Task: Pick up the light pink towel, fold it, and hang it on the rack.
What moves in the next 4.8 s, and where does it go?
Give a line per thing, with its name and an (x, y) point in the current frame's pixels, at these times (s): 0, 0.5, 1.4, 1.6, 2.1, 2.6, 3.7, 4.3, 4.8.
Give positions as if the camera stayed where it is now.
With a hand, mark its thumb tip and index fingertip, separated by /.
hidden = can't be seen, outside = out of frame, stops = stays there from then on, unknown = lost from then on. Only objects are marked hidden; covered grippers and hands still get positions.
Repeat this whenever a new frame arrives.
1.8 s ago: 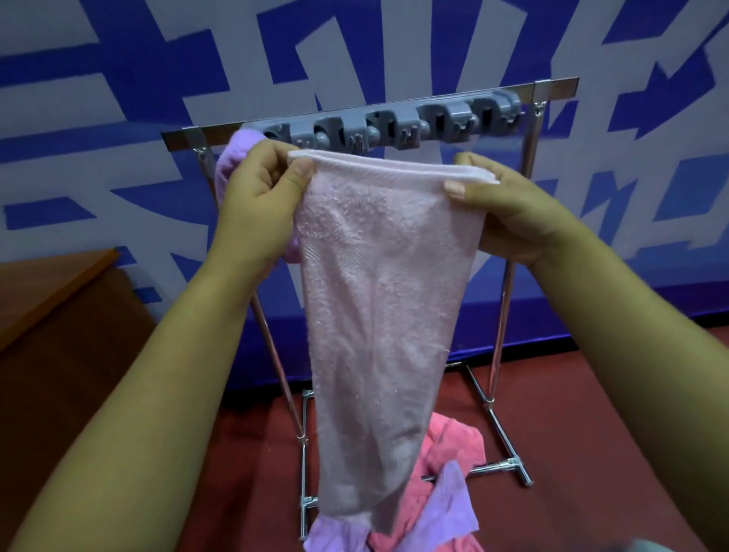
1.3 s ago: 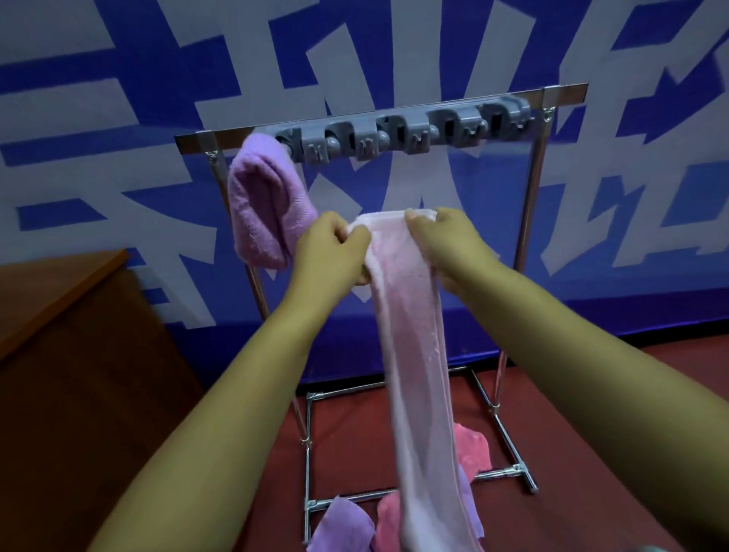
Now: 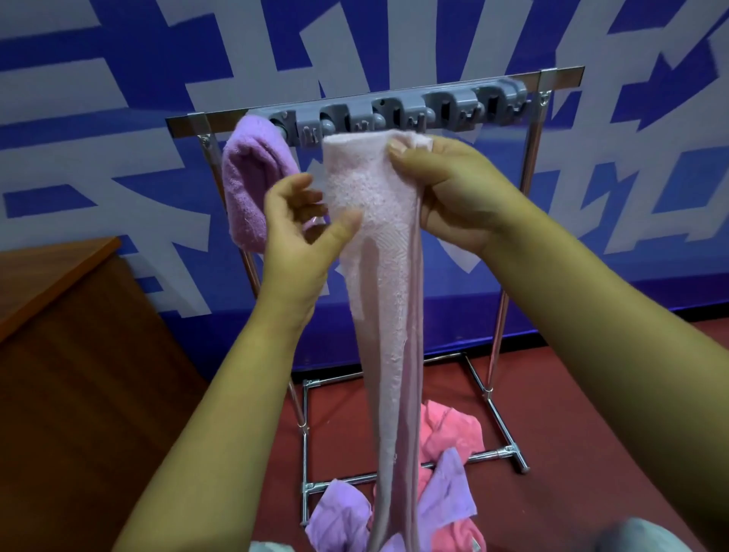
light pink towel: (387, 319) (414, 281) (415, 370) (406, 346) (408, 377) (413, 306) (385, 311) (394, 329) (366, 310)
left hand: (364, 211)/(319, 174) (431, 391)/(444, 363) (421, 309)/(441, 296) (407, 285)/(427, 278) (415, 274)/(427, 265) (422, 347)/(425, 321) (363, 228)/(368, 222) (375, 227)/(372, 213) (352, 207)/(357, 194)
right hand: (387, 154)/(364, 152) (420, 94)/(405, 97) (451, 274)/(432, 317) (470, 271)/(418, 324) (410, 290)/(387, 287) (421, 258)/(386, 250) (377, 227)/(368, 222) (388, 241)/(386, 241) (355, 235)/(351, 224)

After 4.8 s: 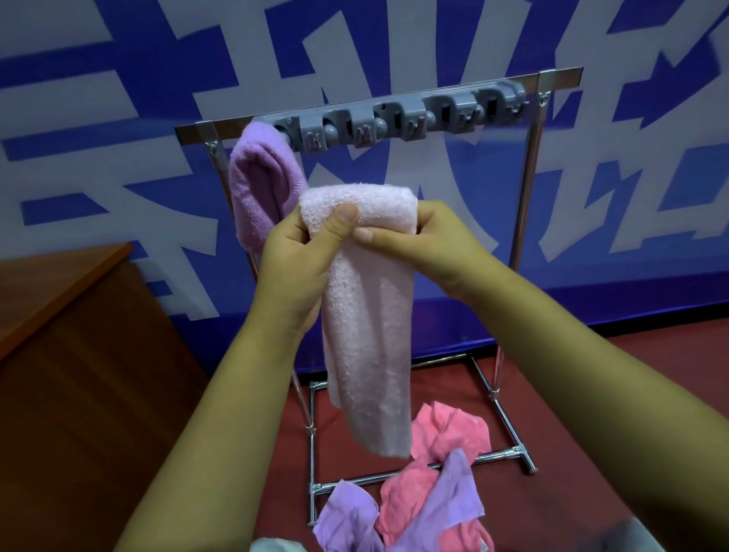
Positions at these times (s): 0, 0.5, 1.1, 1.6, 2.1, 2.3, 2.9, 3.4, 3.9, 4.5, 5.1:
light pink towel: (368, 307) (380, 315) (419, 313) (358, 275) (336, 263) (352, 236) (322, 168) (312, 138) (312, 154) (318, 181) (330, 191)
left hand: (353, 208)/(358, 196) (387, 288)/(373, 250) (408, 364)/(440, 336) (336, 248)/(361, 234) (338, 216)/(376, 205) (348, 203)/(360, 199) (323, 124)/(319, 112) (300, 121)/(317, 96) (291, 117)/(291, 113) (308, 140)/(286, 113) (294, 158)/(281, 148)
right hand: (356, 236)/(353, 225) (335, 192)/(339, 188) (379, 128)/(380, 133) (411, 262)/(421, 245) (360, 218)/(340, 155) (357, 167)/(337, 136) (320, 77)/(316, 37) (316, 70)/(303, 74) (325, 71)/(306, 39) (329, 114)/(326, 95) (319, 150)/(313, 122)

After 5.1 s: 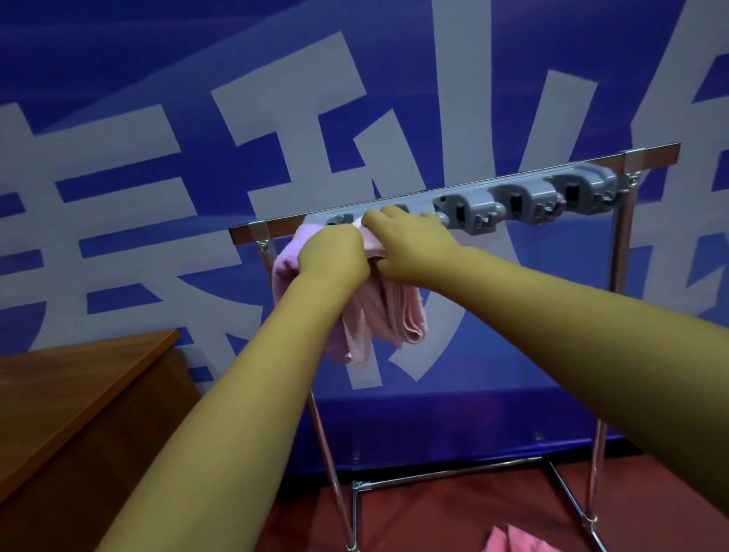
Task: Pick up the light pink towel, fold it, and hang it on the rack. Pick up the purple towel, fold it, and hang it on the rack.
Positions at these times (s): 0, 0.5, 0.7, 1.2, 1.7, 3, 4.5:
light pink towel: (385, 296) (388, 308) (387, 313) (383, 307) stops
left hand: (345, 263)/(331, 250) (363, 257)/(367, 227) (374, 272)/(354, 212) (370, 299)/(342, 227) outside outside (463, 450)/(458, 416)
right hand: (374, 255)/(366, 224) (387, 257)/(407, 269) (380, 284)/(414, 275) (395, 316)/(417, 273) outside outside (517, 396)/(487, 389)

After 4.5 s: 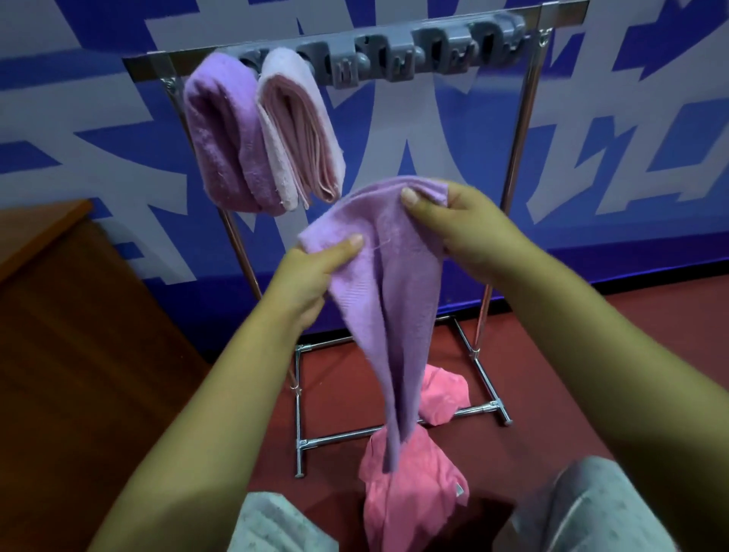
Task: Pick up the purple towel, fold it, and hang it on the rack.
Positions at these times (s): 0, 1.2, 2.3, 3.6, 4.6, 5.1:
purple towel: (390, 285) (379, 286) (356, 277) (423, 323) (410, 335) (392, 327)
left hand: (363, 245)/(362, 225) (370, 146)/(392, 165) (371, 264)/(361, 226) (403, 249)/(426, 242) (395, 313)/(394, 306) (383, 268)/(385, 261)
right hand: (403, 193)/(383, 195) (362, 138)/(329, 145) (355, 120)/(340, 123) (445, 239)/(403, 282) (404, 258)/(392, 274) (412, 272)/(401, 257)

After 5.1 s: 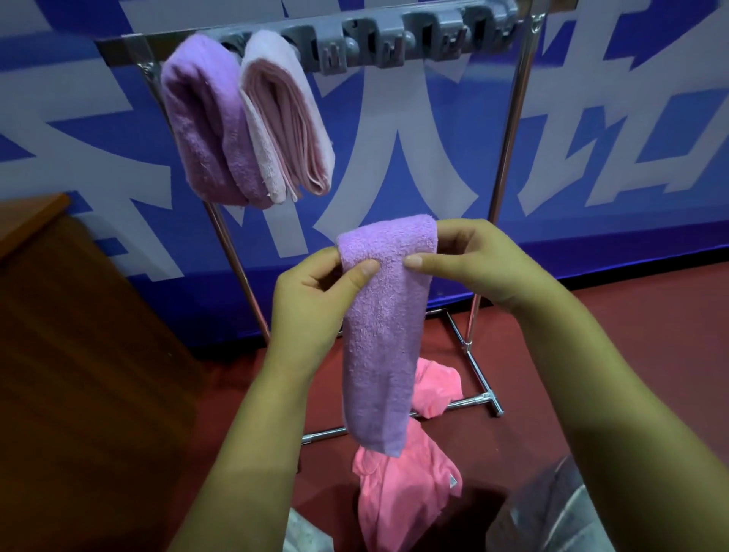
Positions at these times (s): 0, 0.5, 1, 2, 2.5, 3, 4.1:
purple towel: (383, 324) (393, 311) (390, 272) (406, 17) (375, 28) (351, 37) (340, 74)
left hand: (375, 261)/(377, 253) (377, 262)/(371, 245) (403, 172)/(406, 142) (253, 17)/outside outside outside outside
right hand: (404, 264)/(392, 249) (394, 232)/(384, 213) (392, 306)/(366, 267) (423, 2)/(393, 13) unknown

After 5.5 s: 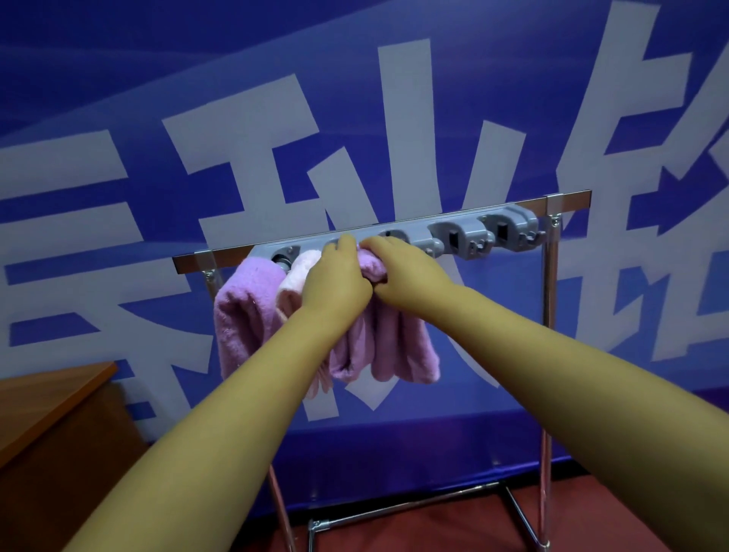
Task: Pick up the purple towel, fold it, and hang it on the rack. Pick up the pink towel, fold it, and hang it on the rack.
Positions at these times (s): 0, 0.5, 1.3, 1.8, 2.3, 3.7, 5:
purple towel: (382, 324) (384, 322) (388, 349) stops
left hand: (352, 273)/(354, 249) (357, 300)/(354, 282) (456, 505)/(443, 433) outside outside outside outside
right hand: (373, 278)/(362, 253) (384, 284)/(372, 250) (449, 469)/(451, 426) outside outside outside outside

